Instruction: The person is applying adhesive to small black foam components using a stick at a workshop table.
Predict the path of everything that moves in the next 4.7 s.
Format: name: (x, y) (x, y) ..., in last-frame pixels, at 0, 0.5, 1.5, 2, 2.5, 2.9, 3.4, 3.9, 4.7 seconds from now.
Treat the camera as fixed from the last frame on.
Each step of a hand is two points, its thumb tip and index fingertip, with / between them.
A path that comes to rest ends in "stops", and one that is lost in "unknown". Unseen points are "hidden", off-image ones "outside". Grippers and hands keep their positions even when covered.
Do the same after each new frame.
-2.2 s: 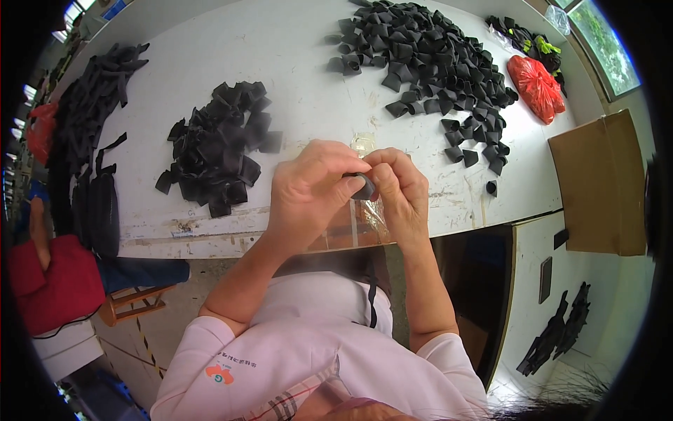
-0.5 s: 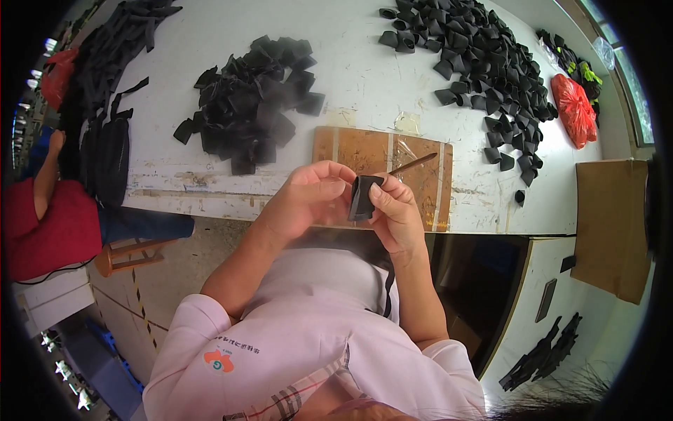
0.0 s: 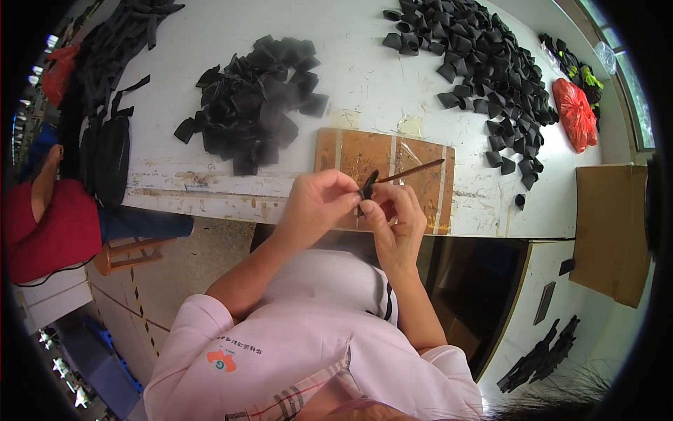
black foam piece: (367, 191) (381, 199) (418, 160) (406, 161) hidden hidden hidden hidden hidden
black foam piece: hidden hidden hidden hidden hidden (352, 173) (351, 174) (355, 167) (417, 166)
left hand: (358, 198)/(357, 195) (377, 202)/(375, 191) (402, 149)/(415, 141) (380, 143)/(386, 139) (319, 108)/(311, 107) (328, 155)/(335, 154) (339, 173)/(343, 175) (342, 175)/(341, 166) (398, 161)/(418, 146)
right hand: (367, 199)/(376, 195) (397, 200)/(391, 197) (414, 180)/(434, 166) (430, 173)/(433, 173) (368, 204)/(366, 206) (350, 180)/(358, 172) (359, 190)/(365, 180) (360, 188)/(365, 181) (440, 148)/(426, 171)

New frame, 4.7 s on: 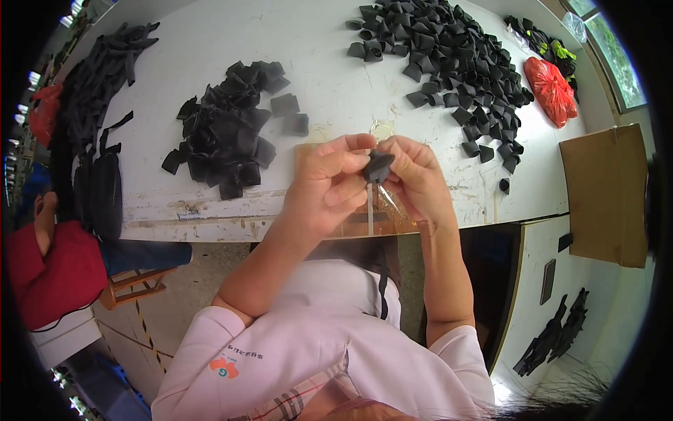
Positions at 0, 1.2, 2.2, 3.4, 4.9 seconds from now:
black foam piece: (296, 124) (296, 124) (300, 127) (331, 187) (372, 161)
left hand: (359, 165)/(376, 147) (368, 169)/(374, 160) (289, 134)/(283, 129) (326, 196)/(325, 190) (335, 145)/(350, 142)
right hand: (396, 146)/(388, 170) (385, 179)/(391, 172) (367, 194)/(368, 189) (339, 199)/(341, 190) (374, 178)/(389, 162)

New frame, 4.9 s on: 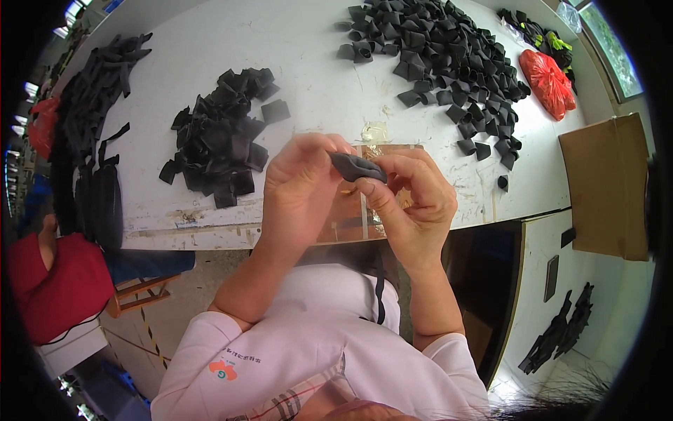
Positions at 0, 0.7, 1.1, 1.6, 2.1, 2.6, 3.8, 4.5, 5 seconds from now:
black foam piece: (357, 167) (412, 150) hidden hidden hidden hidden hidden hidden hidden
black foam piece: (276, 111) (276, 111) (290, 123) (326, 203) (328, 200) (337, 209) (361, 170) (370, 163) hidden
small bunch of black foam pieces: hidden hidden hidden hidden hidden hidden hidden (240, 84) (259, 79)
left hand: (318, 153)/(333, 149) (309, 127)/(308, 115) (284, 131)/(287, 128) (303, 203)/(307, 194) (320, 212)/(318, 206) (323, 213)/(326, 192) (347, 157)/(354, 152) (357, 170)/(357, 155) (281, 91)/(274, 88)
right hand: (361, 184)/(376, 167) (426, 146)/(418, 146) (345, 212)/(342, 213) (332, 185)/(328, 188) (328, 208)/(338, 192) (348, 204)/(349, 202) (360, 189)/(379, 165) (404, 165)/(400, 161) (399, 188)/(388, 197)

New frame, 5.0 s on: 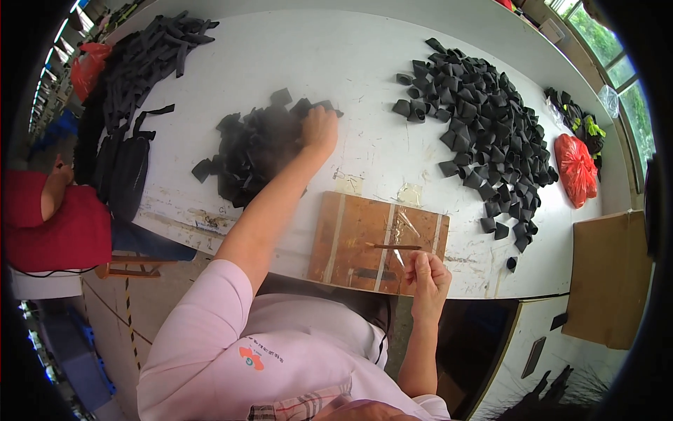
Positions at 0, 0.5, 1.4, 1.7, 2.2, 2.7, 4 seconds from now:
black foam piece: hidden hidden (355, 256) (353, 261) (353, 243) (383, 283) (406, 244)
small bunch of black foam pieces: (319, 111) (323, 191) stops
left hand: (333, 126)/(328, 121) (331, 161)/(336, 140) (340, 249)/(344, 244) (345, 255)/(344, 253) (342, 248)/(343, 246) (356, 248)/(363, 242) (406, 230)/(411, 194)
right hand: (422, 253)/(409, 258) (377, 266)/(369, 270) (366, 236)/(358, 241) (363, 239)/(357, 242) (355, 258)/(359, 250) (404, 269)/(388, 275) (424, 229)/(415, 228)

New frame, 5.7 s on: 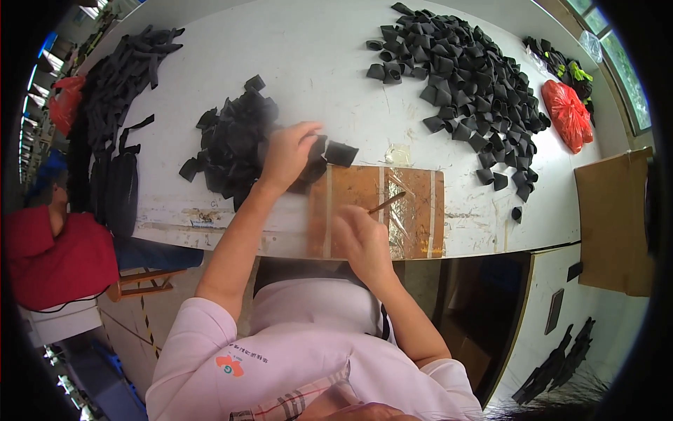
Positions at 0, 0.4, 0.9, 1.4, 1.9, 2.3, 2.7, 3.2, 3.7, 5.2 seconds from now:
black foam piece: hidden (327, 193) (330, 212) (329, 220) (338, 212) (368, 230) (384, 196) (400, 204) (377, 200) hidden
black foam piece: (341, 154) (341, 154) (341, 154) (341, 154) (341, 154) (341, 154) (341, 154) (341, 154) (341, 154) (353, 232)
left hand: (312, 137)/(316, 122) (294, 178)/(294, 170) (313, 198)/(318, 204) (320, 208)/(323, 210) (332, 214)/(329, 202) (351, 224)/(355, 216) (366, 187)/(379, 175) (391, 196)/(391, 186) (350, 189)/(353, 191) (341, 219)/(344, 217)
right hand: (334, 219)/(338, 218) (327, 204)/(332, 200) (343, 226)/(342, 211) (335, 235)/(336, 217) (347, 224)/(348, 213) (383, 222)/(378, 232) (405, 175)/(398, 203) (374, 221)/(406, 185) (378, 206)/(385, 191) (365, 216)/(360, 218)

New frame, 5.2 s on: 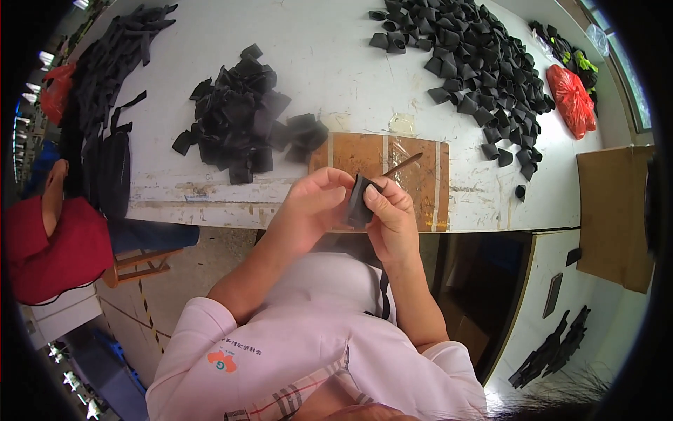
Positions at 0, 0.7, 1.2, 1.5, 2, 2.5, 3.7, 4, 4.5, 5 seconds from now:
black foam piece: (361, 201) (359, 188) (370, 200) (392, 184) (398, 155) (389, 150) (389, 162) (500, 92) hidden hidden
black foam piece: hidden hidden hidden hidden hidden hidden hidden hidden (314, 139) (326, 203)
left hand: (347, 186)/(350, 185) (362, 204)/(358, 204) (361, 201)/(362, 188) (369, 172)/(385, 155) (400, 153)/(402, 119) (366, 132)/(375, 132) (399, 163)/(396, 144) (341, 128)/(337, 125) (314, 144)/(313, 138) (316, 187)/(330, 175)
right hand: (372, 185)/(367, 186) (365, 203)/(372, 197) (383, 194)/(381, 195) (418, 167)/(405, 181) (420, 153)/(415, 150) (406, 167)/(422, 150) (400, 176)/(407, 166) (476, 126)/(466, 127) (338, 197)/(339, 200) (343, 208)/(345, 199)

